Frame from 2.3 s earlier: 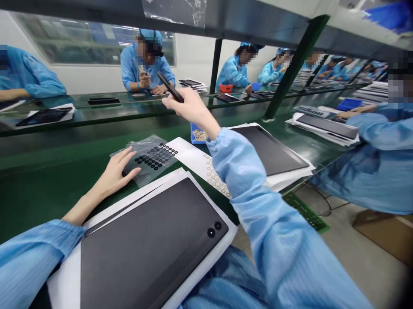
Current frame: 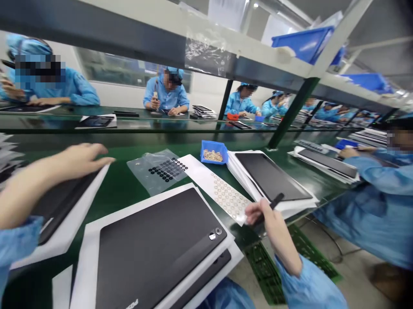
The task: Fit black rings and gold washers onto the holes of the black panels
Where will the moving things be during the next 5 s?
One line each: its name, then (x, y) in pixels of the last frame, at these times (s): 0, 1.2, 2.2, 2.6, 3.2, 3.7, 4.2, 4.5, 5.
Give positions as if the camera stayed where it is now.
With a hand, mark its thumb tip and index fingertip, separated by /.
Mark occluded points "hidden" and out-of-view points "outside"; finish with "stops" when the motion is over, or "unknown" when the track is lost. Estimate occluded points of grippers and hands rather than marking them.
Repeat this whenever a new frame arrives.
black tweezers: (268, 209) (230, 179) (241, 211) (242, 212) (241, 213) (244, 221) (249, 222) (248, 224) (249, 156)
black panel with white liner sheet: (50, 204) (82, 180) stops
left hand: (141, 162)/(130, 161) (212, 206)/(213, 199) (203, 216)/(210, 209) (205, 247)/(222, 239) (204, 245)/(221, 239) (205, 246)/(221, 236) (216, 243)/(221, 233) (214, 245)/(221, 235) (209, 237)/(213, 231)
right hand: (258, 198)/(246, 215) (221, 178)/(224, 182) (233, 207)/(232, 216) (231, 209)/(231, 218) (231, 210)/(232, 219) (229, 220)/(230, 222) (234, 222)/(234, 222) (232, 223)/(232, 222) (231, 158)/(232, 161)

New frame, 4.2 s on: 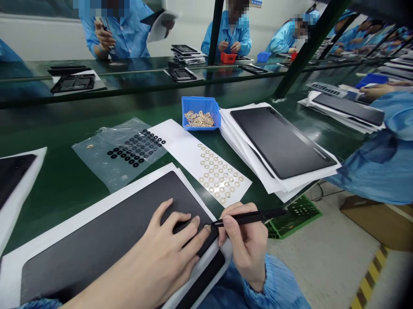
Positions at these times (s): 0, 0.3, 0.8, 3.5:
black tweezers: (248, 218) (246, 221) (255, 114) (127, 130)
left hand: (201, 252)/(209, 231) (198, 253)/(209, 234) (190, 247)/(198, 232) unknown
right hand: (226, 217)/(226, 221) (223, 218)/(223, 221) (218, 122)/(220, 128) (119, 144)/(125, 149)

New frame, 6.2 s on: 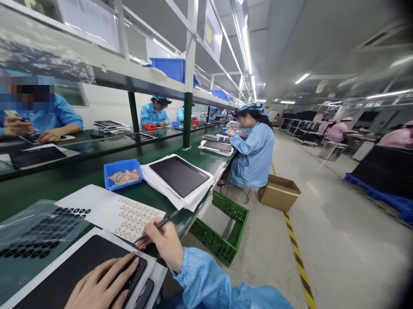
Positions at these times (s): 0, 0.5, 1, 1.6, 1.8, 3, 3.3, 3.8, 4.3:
black tweezers: (159, 226) (156, 237) (157, 238) (156, 239) (155, 239) (157, 236) (156, 235) (154, 235) (155, 231)
right hand: (147, 223)/(145, 233) (139, 243)/(147, 238) (140, 248)/(147, 249) (140, 248)/(145, 252) (139, 249)/(143, 253) (138, 251)/(145, 252) (138, 248)/(145, 252) (140, 247)/(142, 251) (146, 236)/(148, 244)

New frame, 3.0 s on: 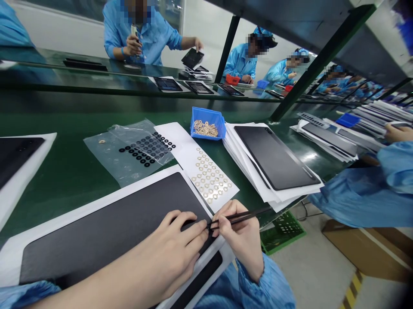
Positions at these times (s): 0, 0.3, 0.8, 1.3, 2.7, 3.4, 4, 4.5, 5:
black tweezers: (240, 218) (240, 217) (241, 216) (245, 214) (189, 158) (191, 148) (194, 143) (194, 144) (213, 136)
black panel with white liner sheet: (116, 237) (116, 237) (116, 237) (116, 237) (144, 244) (143, 248) outside outside outside
black ring: (209, 227) (209, 226) (208, 226) (208, 229) (208, 228) (217, 224) outside hidden hidden
left hand: (200, 252)/(211, 236) (198, 252)/(211, 237) (198, 250)/(211, 237) (197, 254)/(206, 245) (151, 185)/(150, 179) (151, 175)/(144, 184) outside unknown
right hand: (215, 217)/(222, 224) (217, 214)/(223, 224) (221, 216)/(221, 222) (232, 212)/(232, 222) (184, 164)/(189, 173) (180, 156)/(185, 160) (180, 146)/(189, 153) (179, 149)/(191, 156) (198, 129)/(198, 149)

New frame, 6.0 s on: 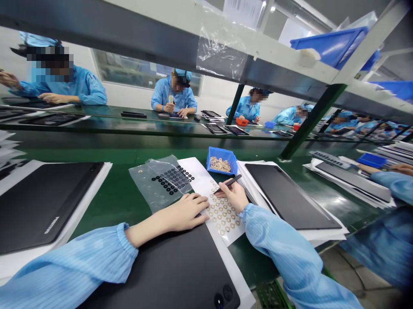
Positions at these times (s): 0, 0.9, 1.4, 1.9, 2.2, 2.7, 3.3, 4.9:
black tweezers: (228, 184) (253, 255) (256, 260) (256, 259) (256, 258) (261, 261) (264, 266) (170, 170)
left hand: (209, 217)/(211, 207) (213, 270)/(219, 255) outside outside outside outside/(232, 297) outside/(233, 295) (148, 186)/(134, 195)
right hand: (216, 182)/(222, 186) (247, 250)/(245, 264) (246, 256)/(244, 270) (246, 258)/(244, 270) (243, 259)/(242, 271) (248, 260)/(245, 268) (249, 268)/(245, 271) (163, 175)/(169, 177)

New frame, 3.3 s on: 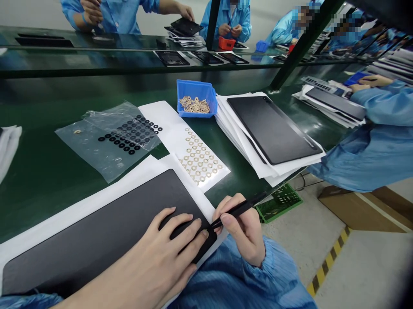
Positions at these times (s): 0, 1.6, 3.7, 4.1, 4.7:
black tweezers: (240, 209) (115, 123) hidden (145, 121) (218, 214)
left hand: (201, 263)/(208, 237) (85, 151)/(70, 168) unknown
right hand: (224, 214)/(220, 218) (108, 132)/(119, 134) unknown

